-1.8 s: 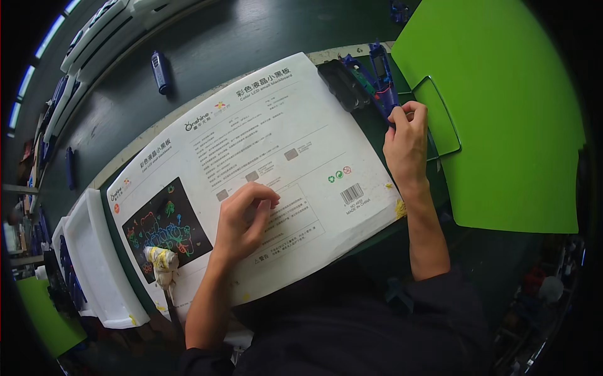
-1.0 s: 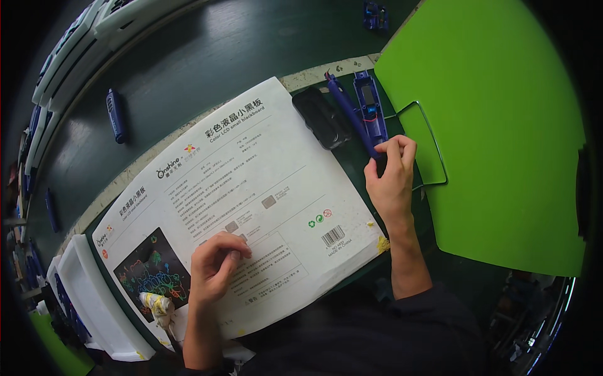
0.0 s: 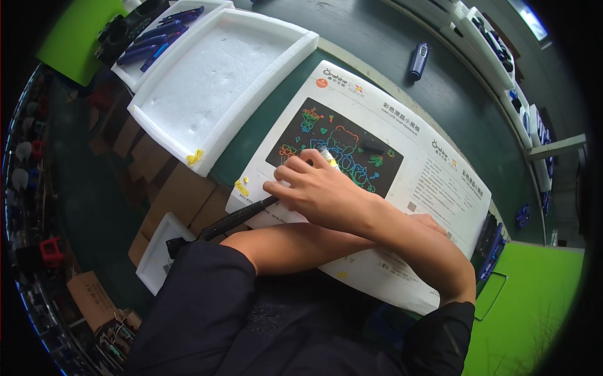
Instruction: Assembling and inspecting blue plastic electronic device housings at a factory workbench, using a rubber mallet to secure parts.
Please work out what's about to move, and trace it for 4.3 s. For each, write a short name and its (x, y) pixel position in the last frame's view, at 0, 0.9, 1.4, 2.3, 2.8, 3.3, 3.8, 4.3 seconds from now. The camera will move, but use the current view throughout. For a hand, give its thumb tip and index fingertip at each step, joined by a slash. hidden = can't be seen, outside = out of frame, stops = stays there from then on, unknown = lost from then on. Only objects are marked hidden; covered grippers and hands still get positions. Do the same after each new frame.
tape-wrapped mallet with black handle: (278, 196) (349, 117) stops
left hand: (428, 244)/(437, 239) (429, 231)/(435, 230) (426, 233)/(426, 232) (447, 176)/(454, 170) (438, 183)/(448, 177) (371, 79)/(373, 15) (519, 220)/(548, 141) (526, 207)/(554, 125)
right hand: (292, 196)/(276, 180) (377, 147)/(375, 136) (382, 148)/(378, 140) (416, 121)/(407, 125) (407, 132)/(401, 132) (404, 121)/(395, 122) (387, 121)/(377, 122) (390, 127)/(381, 128)

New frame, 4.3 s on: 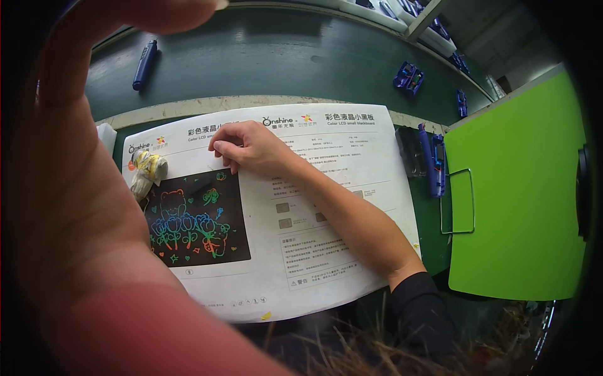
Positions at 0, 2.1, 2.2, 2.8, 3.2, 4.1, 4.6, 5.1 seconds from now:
blue cylindrical device housing: (408, 78) (303, 171) (303, 172) (272, 181) (274, 180) (299, 175) (298, 190) (351, 224)
left hand: (364, 176)/outside (287, 195)/(269, 142) (286, 194)/(266, 140) (293, 197)/(260, 156) (297, 211)/(274, 152) (304, 212)/(289, 148) (304, 211)/(292, 162) (326, 254)/(315, 190)
right hand: (218, 145)/(214, 151) (332, 197)/(317, 186) (334, 198)/(318, 184) (313, 227)/(308, 181) (304, 217)/(307, 172) (310, 218)/(314, 167) (324, 205)/(326, 173) (364, 182)/(358, 193)

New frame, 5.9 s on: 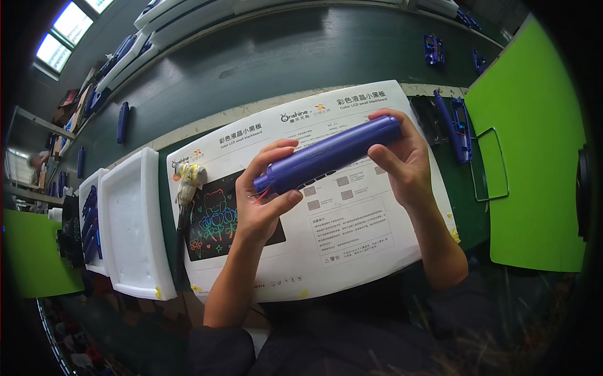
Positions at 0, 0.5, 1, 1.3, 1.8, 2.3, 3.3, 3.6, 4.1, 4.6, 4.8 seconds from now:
tape-wrapped mallet with black handle: (184, 209) (184, 209) (184, 209) (184, 209) (184, 209) (184, 209) (184, 209) (184, 209) (184, 209) (184, 209) (174, 227)
blue cylindrical device housing: (330, 154) (316, 185) (331, 201) (323, 180) (350, 162) (330, 172) (338, 203) (330, 182) (302, 168) (174, 254) (235, 276)
left hand: (296, 196)/(288, 149) (336, 204)/(315, 163) (345, 224)/(326, 188) (327, 209)/(306, 168) (330, 206)/(322, 161) (317, 200)/(339, 161) (350, 227)/(334, 183) (323, 200)/(304, 150) (296, 169)/(298, 142) (185, 278)/(163, 235) (257, 303)/(228, 260)
right hand: (371, 147)/(368, 114) (359, 158)/(358, 163) (355, 163)/(359, 175) (369, 153)/(356, 137) (383, 167)/(365, 120) (346, 166)/(345, 122) (340, 171)/(360, 185) (348, 161)/(345, 173) (330, 173)/(324, 163) (174, 242)/(177, 234) (175, 210)/(185, 203)

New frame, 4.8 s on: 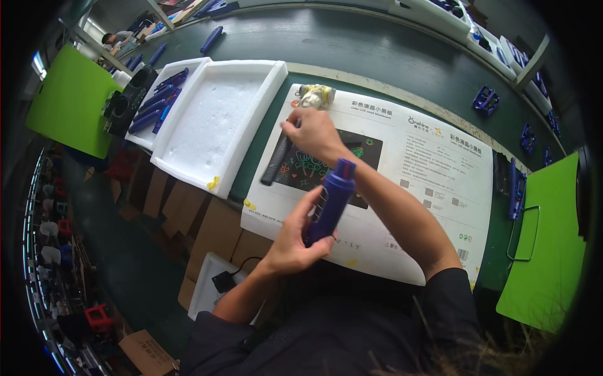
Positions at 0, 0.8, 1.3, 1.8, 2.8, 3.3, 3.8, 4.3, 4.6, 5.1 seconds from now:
tape-wrapped mallet with black handle: (293, 132) (471, 217) (448, 226) (467, 231) (470, 228) (445, 205) (438, 203) (428, 192) (317, 137) (296, 132)
blue cylindrical device housing: (330, 203) (424, 182) (407, 182) (404, 180) (420, 160) (427, 150) (431, 153) (429, 136) (420, 96) (383, 75)
left hand: (335, 238)/(331, 186) (403, 197)/(412, 173) (400, 202)/(412, 185) (399, 201)/(411, 185) (399, 178)/(402, 160) (401, 179)/(405, 155) (390, 160)/(403, 160) (370, 138)/(405, 158) (347, 125)/(377, 116) (371, 97)/(355, 95)
right hand: (288, 124)/(297, 125) (463, 227)/(464, 207) (446, 232)/(459, 199) (459, 237)/(477, 204) (470, 221)/(472, 207) (440, 188)/(444, 175) (437, 189)/(445, 184) (421, 171)/(425, 163) (317, 121)/(319, 124) (357, 65)/(365, 77)

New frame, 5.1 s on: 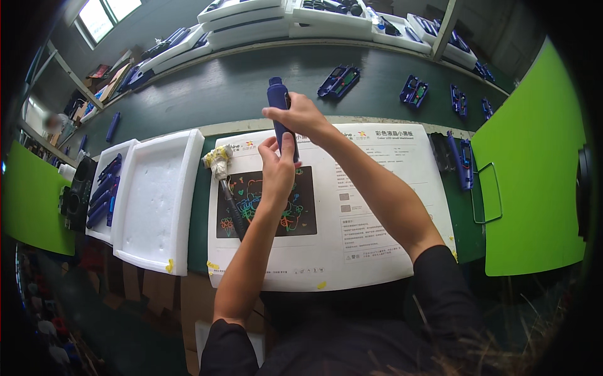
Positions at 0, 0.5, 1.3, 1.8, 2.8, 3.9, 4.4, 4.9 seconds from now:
blue cylindrical device housing: (283, 118) (258, 106) stops
blue cylindrical device housing: (339, 82) (341, 83) (363, 186) (345, 226) (347, 222) (345, 238) (359, 262) (345, 240)
left hand: (284, 138)/(271, 139) (299, 160)/(291, 150) (327, 224)/(332, 200) (345, 226)/(336, 212) (363, 246)/(347, 217) (364, 262)/(347, 222) (373, 287)/(355, 245) (325, 278)/(313, 232)
right hand: (264, 110)/(278, 116) (309, 81)/(342, 64) (361, 220)/(362, 184) (375, 257)/(375, 226) (370, 259)/(373, 228) (358, 263)/(367, 241) (391, 236)/(385, 245) (393, 227)/(386, 205)

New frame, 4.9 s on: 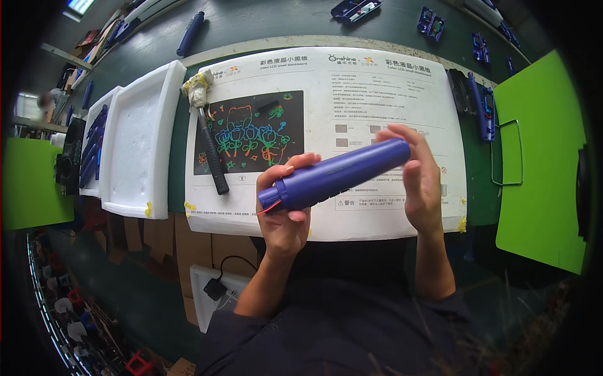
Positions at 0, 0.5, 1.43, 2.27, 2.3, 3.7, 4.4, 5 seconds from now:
tape-wrapped mallet with black handle: (204, 125) (204, 125) (204, 125) (204, 125) (204, 125) (225, 109) (347, 185) (338, 189)
blue cylindrical device housing: (334, 176) (325, 186) (337, 186) (357, 188) (356, 188) (196, 187) (293, 154) (293, 156)
left hand: (301, 225)/(291, 164) (351, 213)/(331, 154) (305, 221)/(288, 178) (361, 207)/(353, 165) (360, 205)/(352, 165) (191, 229)/(175, 217) (283, 182)/(276, 156) (289, 184)/(279, 159)
right hand: (396, 163)/(389, 137) (400, 180)/(371, 143) (392, 150)/(377, 150) (368, 208)/(377, 158) (368, 208)/(377, 160) (217, 123)/(226, 118) (357, 201)/(351, 166) (360, 200)/(352, 161)

